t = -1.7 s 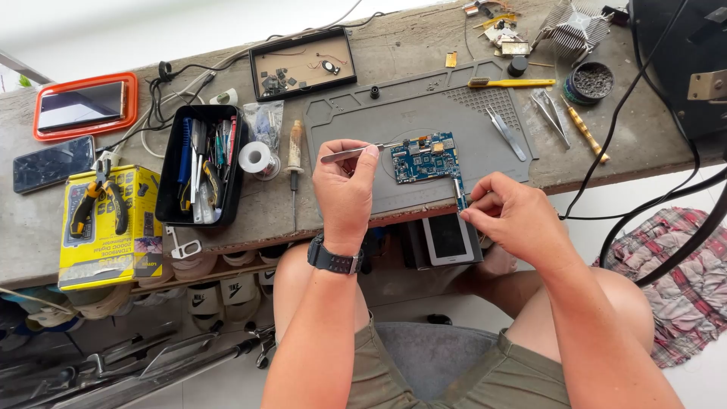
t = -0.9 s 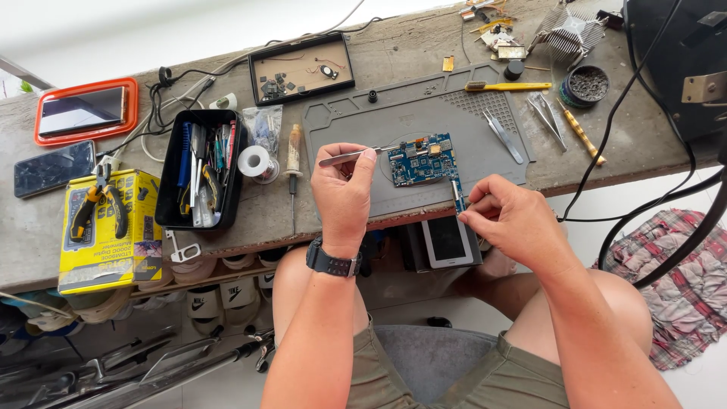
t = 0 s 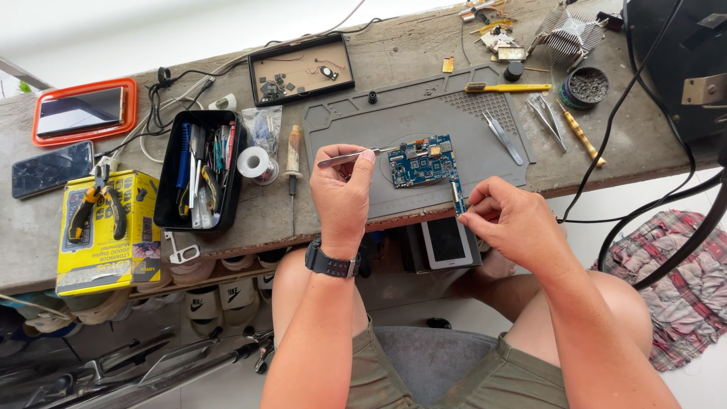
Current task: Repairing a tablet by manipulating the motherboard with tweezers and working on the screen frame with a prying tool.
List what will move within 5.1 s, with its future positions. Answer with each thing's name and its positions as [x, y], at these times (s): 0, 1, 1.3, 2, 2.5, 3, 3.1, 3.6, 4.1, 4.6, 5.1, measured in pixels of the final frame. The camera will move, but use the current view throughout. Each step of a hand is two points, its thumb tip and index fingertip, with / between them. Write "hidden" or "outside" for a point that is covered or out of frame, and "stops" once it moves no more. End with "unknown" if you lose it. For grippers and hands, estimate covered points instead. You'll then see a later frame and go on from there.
blue tablet motherboard: [424, 164] [422, 166] [422, 166] [422, 165] [422, 164] [423, 164] [424, 163] [430, 152] [448, 184] [431, 227] [424, 229]
straight steel tweezers: [353, 157] [354, 157] [354, 157] [356, 157] [357, 157] [354, 156] [353, 157] [343, 154] [325, 164] [354, 170] [362, 163]
left hand: [369, 151]/[358, 152] [369, 152]/[358, 153] [368, 152]/[357, 152] [370, 152]/[359, 153] [371, 152]/[360, 153] [368, 152]/[357, 152] [368, 151]/[357, 152] [353, 149]/[346, 150] [331, 155]/[343, 173] [388, 173]/[367, 186] [391, 167]/[373, 182]
right hand: [472, 219]/[475, 206] [471, 218]/[474, 207] [471, 219]/[474, 208] [469, 220]/[472, 211] [469, 219]/[472, 211] [474, 213]/[475, 201] [475, 204]/[478, 194] [499, 166]/[498, 159] [492, 106]/[487, 104] [408, 156]/[402, 157] [396, 157]/[391, 160]

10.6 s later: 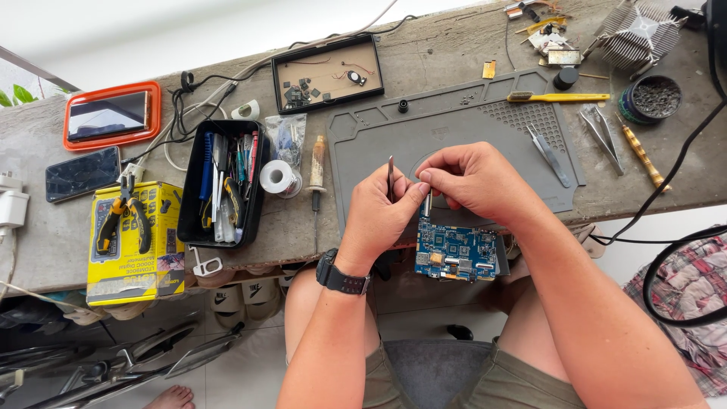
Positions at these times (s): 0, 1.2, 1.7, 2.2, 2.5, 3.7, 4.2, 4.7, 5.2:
blue tablet motherboard: [456, 250] [456, 250] [469, 241] [467, 242] [466, 241] [472, 234] stops
left hand: [421, 186]/[402, 200] [423, 185]/[403, 199] [240, 389]/[240, 393] [252, 400]/[246, 400] [253, 400]/[247, 400] [432, 191]/[405, 196] stops
right hand: [428, 177]/[417, 178] [428, 175]/[418, 177] [442, 162]/[437, 167] [442, 164]/[438, 168] [446, 159]/[442, 166] [457, 155]/[449, 155] stops

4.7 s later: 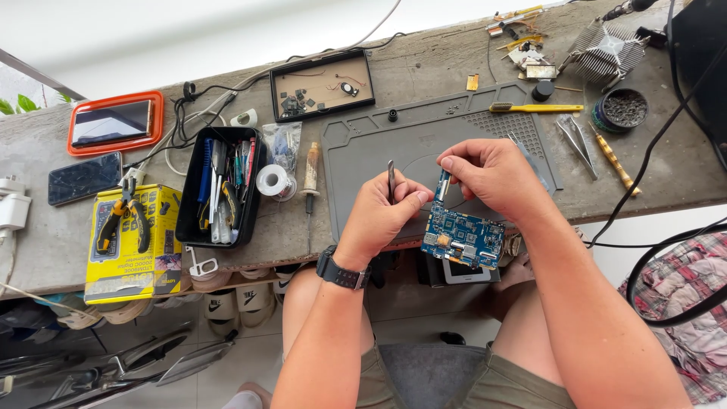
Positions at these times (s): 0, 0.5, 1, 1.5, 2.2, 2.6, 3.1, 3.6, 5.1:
blue tablet motherboard: [462, 235] [463, 236] [462, 236] [462, 237] [462, 236] [463, 236] [458, 205] [440, 198] [435, 199]
straight steel tweezers: [391, 182] [393, 182] [392, 182] [392, 182] [391, 182] [391, 182] [339, 174] [348, 181] [368, 170]
left hand: [426, 194]/[401, 201] [427, 195]/[401, 201] [426, 194]/[401, 201] [427, 194]/[401, 201] [427, 194]/[401, 201] [426, 195]/[401, 201] [376, 173]/[352, 188] [383, 179]/[362, 192] [347, 156]/[377, 145]
right hand: [449, 161]/[440, 159] [448, 161]/[440, 160] [449, 162]/[441, 160] [448, 162]/[439, 160] [447, 162]/[439, 160] [447, 164]/[438, 161] [441, 139]/[433, 138] [405, 136]/[399, 138] [472, 153]/[466, 153]

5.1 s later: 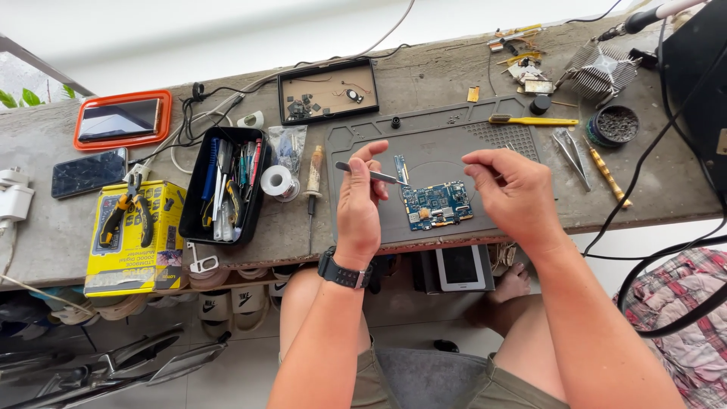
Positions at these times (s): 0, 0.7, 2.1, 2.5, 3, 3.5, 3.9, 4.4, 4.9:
straight steel tweezers: [371, 174] [438, 174] [496, 181] hidden hidden hidden hidden hidden hidden
left hand: [352, 160]/[381, 150] [432, 186]/[427, 178] [369, 167]/[374, 161] [366, 165]/[370, 158] [366, 164]/[371, 157] [368, 162]/[374, 156] [372, 163]/[376, 155] [382, 158]/[383, 153] [398, 165]/[387, 150]
right hand: [473, 161]/[468, 161] [444, 177]/[429, 174] [497, 182]/[503, 175] [458, 168]/[452, 159] [427, 123]/[411, 125] [433, 125]/[415, 128] [437, 125]/[419, 128] [433, 131]/[420, 129] [432, 133]/[421, 130]

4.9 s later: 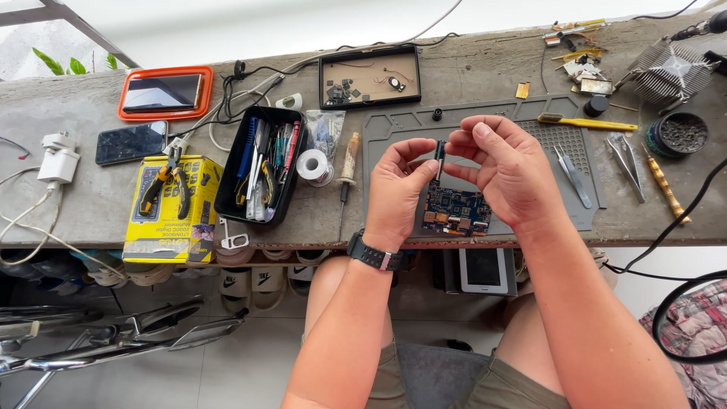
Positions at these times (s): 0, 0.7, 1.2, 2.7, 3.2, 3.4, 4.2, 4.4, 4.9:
blue tablet motherboard: [457, 209] [488, 314] [514, 353] [439, 208] [439, 206] [439, 205] [482, 135] [488, 136] [519, 106]
left hand: [437, 159]/[426, 142] [439, 218]/[439, 169] [469, 247]/[484, 207] [413, 158]/[420, 121] [413, 154]/[419, 124] [413, 154]/[420, 124] [422, 153]/[420, 156] [432, 156]/[428, 159] [437, 158]/[434, 147]
right hand: [479, 128]/[466, 124] [596, 137]/[582, 136] [593, 151]/[579, 151] [479, 198]/[476, 189] [481, 197]/[482, 189] [482, 197]/[483, 189] [507, 175]/[501, 172] [516, 169]/[515, 164] [551, 138]/[549, 136]

